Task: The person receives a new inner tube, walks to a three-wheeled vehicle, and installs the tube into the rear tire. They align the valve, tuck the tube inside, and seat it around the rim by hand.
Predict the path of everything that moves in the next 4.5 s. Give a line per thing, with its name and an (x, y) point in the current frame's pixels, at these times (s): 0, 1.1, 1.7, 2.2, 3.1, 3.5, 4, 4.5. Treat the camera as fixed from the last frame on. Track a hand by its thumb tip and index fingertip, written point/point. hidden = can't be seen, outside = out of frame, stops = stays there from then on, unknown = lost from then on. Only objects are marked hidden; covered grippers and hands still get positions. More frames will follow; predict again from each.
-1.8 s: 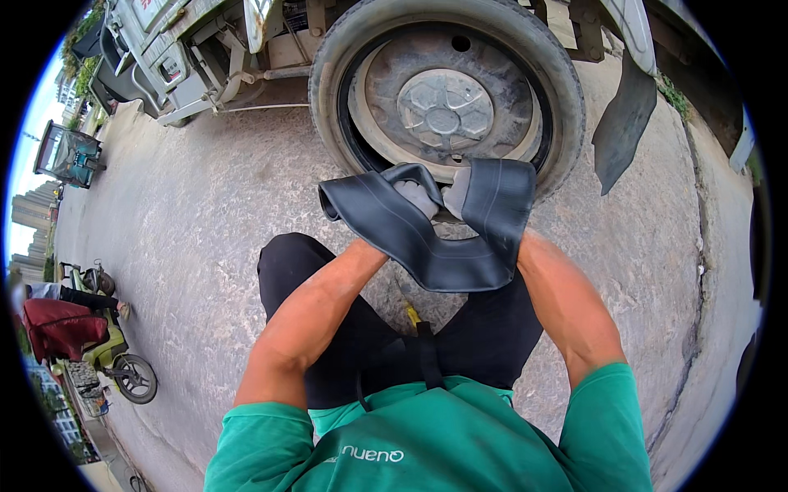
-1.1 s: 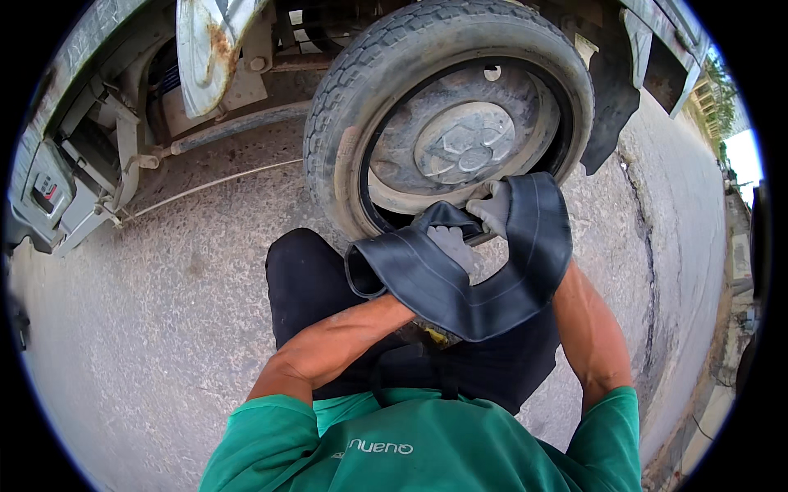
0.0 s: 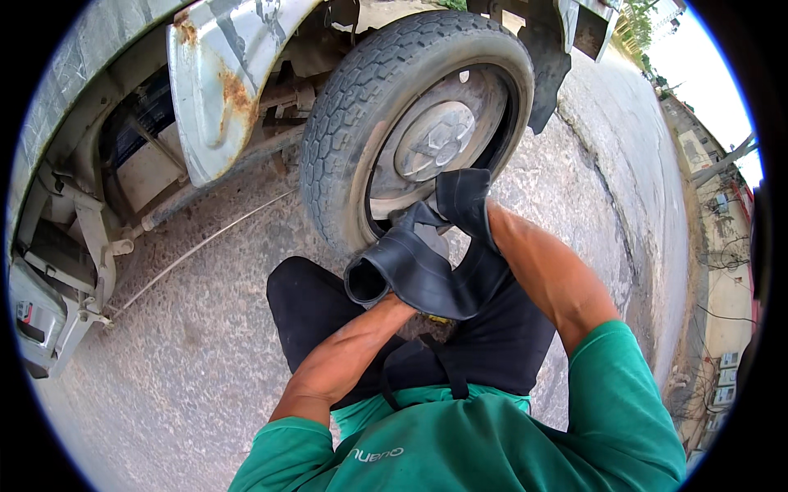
black rubber inner tube: (428, 264) (436, 259) (441, 271) (433, 267) (432, 279) (420, 274) (431, 267) (446, 260)
left hand: (444, 257)/(440, 254) (433, 245)/(422, 240) (427, 248)/(417, 240) (417, 237)/(414, 229) (423, 243)/(418, 231) (422, 245)/(416, 234) (452, 239)/(456, 218) (437, 243)/(448, 209)
right hand: (438, 195)/(451, 187) (457, 193)/(455, 187) (450, 208)/(454, 205) (447, 205)/(451, 199) (435, 222)/(435, 215) (417, 214)/(423, 201) (437, 189)/(433, 180) (485, 189)/(481, 180)

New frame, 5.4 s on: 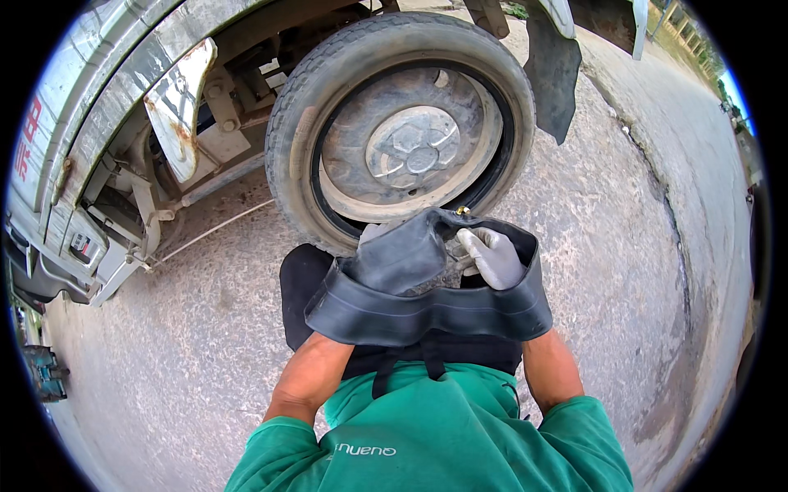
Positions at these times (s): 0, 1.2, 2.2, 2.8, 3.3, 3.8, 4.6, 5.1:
black rubber inner tube: (421, 273) (423, 275) (419, 279) (412, 266) (396, 256) (385, 256) (394, 281) (403, 278)
left hand: (444, 232)/(453, 221) (430, 252)/(425, 250) (431, 252)/(426, 234) (441, 282)/(447, 232) (407, 231)/(404, 229) (391, 225)/(386, 217) (438, 281)/(432, 262) (431, 266)/(427, 230)
right hand: (464, 229)/(458, 242) (446, 212)/(460, 196) (441, 223)/(434, 216) (423, 216)/(430, 204) (417, 216)/(427, 203) (405, 221)/(415, 208) (415, 235)/(416, 230) (417, 220)/(430, 210)

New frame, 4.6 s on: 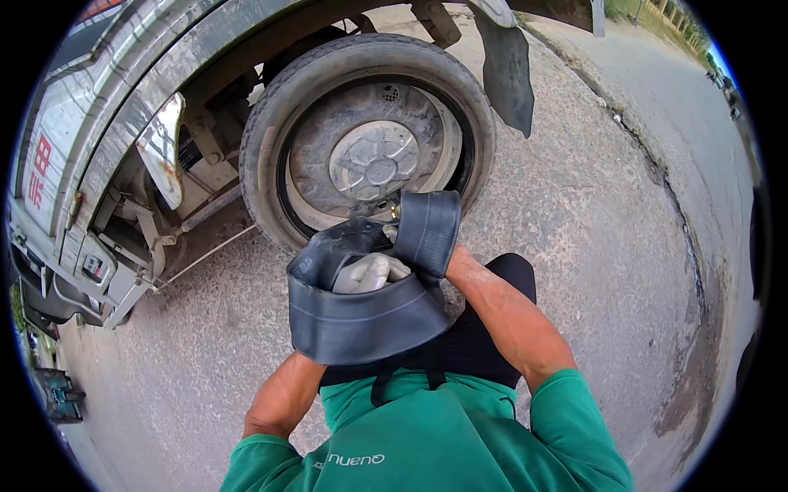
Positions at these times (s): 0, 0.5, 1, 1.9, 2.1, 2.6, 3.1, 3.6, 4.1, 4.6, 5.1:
black rubber inner tube: (376, 289) (385, 286) (399, 267) (401, 264) (404, 262) (424, 251) (435, 247) (434, 249) (426, 252) (402, 259) (364, 155)
left hand: (407, 284)/(404, 268) (409, 272)/(403, 238) (375, 243)/(366, 240) (396, 251)/(385, 243) (401, 248)/(384, 244) (420, 245)/(404, 242) (414, 240)/(402, 228) (423, 250)/(414, 232) (422, 249)/(405, 237) (429, 254)/(420, 240) (318, 115)/(361, 102)
right hand: (398, 245)/(400, 240) (395, 230)/(409, 219) (395, 235)/(398, 225) (409, 231)/(418, 224) (411, 233)/(418, 223) (437, 224)/(440, 215) (439, 228)/(443, 216) (435, 234)/(439, 222) (437, 226)/(441, 218) (430, 225)/(434, 215) (403, 230)/(413, 221)

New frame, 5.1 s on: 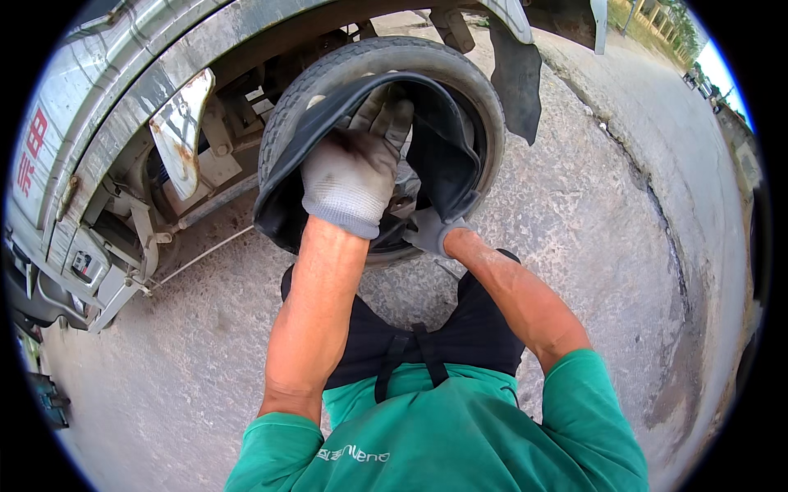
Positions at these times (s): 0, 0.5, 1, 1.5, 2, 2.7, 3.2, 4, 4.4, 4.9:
black rubber inner tube: (376, 154) (418, 177) (402, 160) (411, 206) (419, 195) (413, 159) (395, 187) (377, 142) (377, 163) (420, 258)
left hand: (349, 107)/(390, 100) (452, 202)/(457, 189) (456, 160)/(441, 134) (443, 231)/(412, 217) (458, 209)/(440, 184) (396, 122)/(407, 123) (374, 141)/(401, 111) (296, 130)/(329, 114) (397, 158)/(405, 152) (447, 164)/(436, 151)
right hand: (404, 230)/(411, 222) (374, 238)/(384, 235) (376, 236)/(387, 242) (375, 242)/(377, 224) (380, 240)/(382, 234) (375, 239)/(384, 243) (377, 237)/(385, 240) (442, 187)/(443, 174) (450, 132)/(457, 125) (478, 136)/(502, 108)

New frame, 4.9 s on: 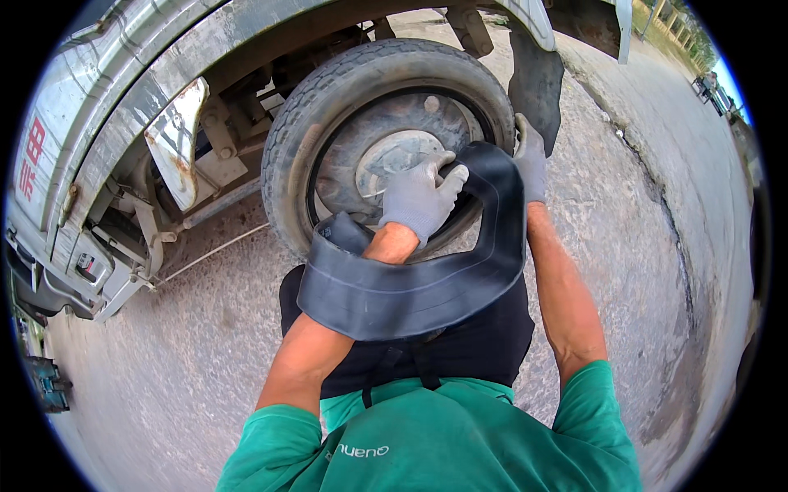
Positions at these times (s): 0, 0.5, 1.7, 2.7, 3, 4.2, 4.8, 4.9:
black rubber inner tube: (425, 271) (419, 282) (382, 250) (383, 241) (389, 242) (433, 198) (415, 210) (412, 209)
left hand: (457, 175)/(446, 160) (448, 204)/(443, 164) (408, 231)/(394, 228) (369, 233)/(373, 218) (369, 245)/(370, 228) (371, 274)/(356, 264) stops
right hand: (490, 145)/(517, 116) (480, 154)/(512, 129) (409, 233)/(398, 243) (399, 247)/(389, 241) (405, 240)/(394, 237) (490, 236)/(467, 215) (434, 250)/(427, 225) (430, 250)/(422, 224)

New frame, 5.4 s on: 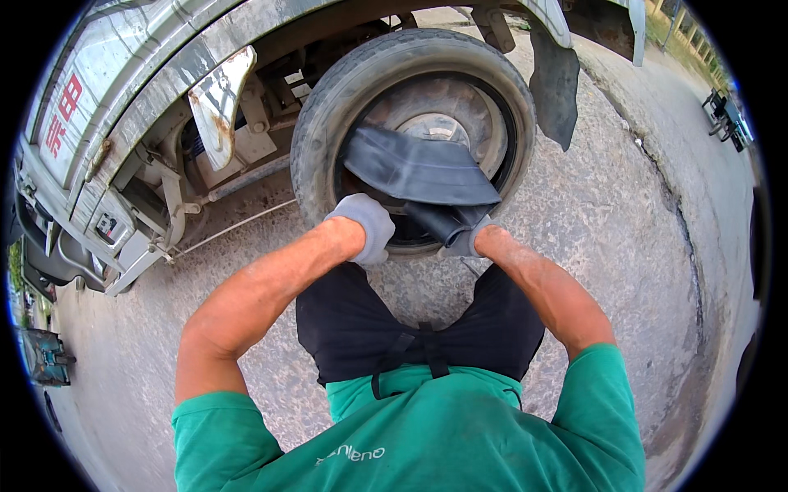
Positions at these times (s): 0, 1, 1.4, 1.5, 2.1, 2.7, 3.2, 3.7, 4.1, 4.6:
black rubber inner tube: (428, 178) (422, 182) (419, 182) (423, 180) (439, 164) (435, 164) (455, 184) (460, 178) (462, 181) (467, 176)
left hand: (375, 254)/(365, 241) (396, 263)/(378, 251) (413, 255)/(396, 240) (414, 251)/(398, 236) (401, 252)/(390, 242) (391, 253)/(374, 241) (385, 223)/(373, 208) (386, 244)/(378, 228) stops
right hand: (429, 240)/(414, 210) (426, 245)/(413, 213) (427, 258)/(416, 230) (419, 258)/(407, 229) (460, 223)/(462, 208) (446, 239)/(448, 214) (375, 263)/(379, 231) (405, 235)/(395, 230) (423, 256)/(424, 221) (436, 239)/(436, 205)

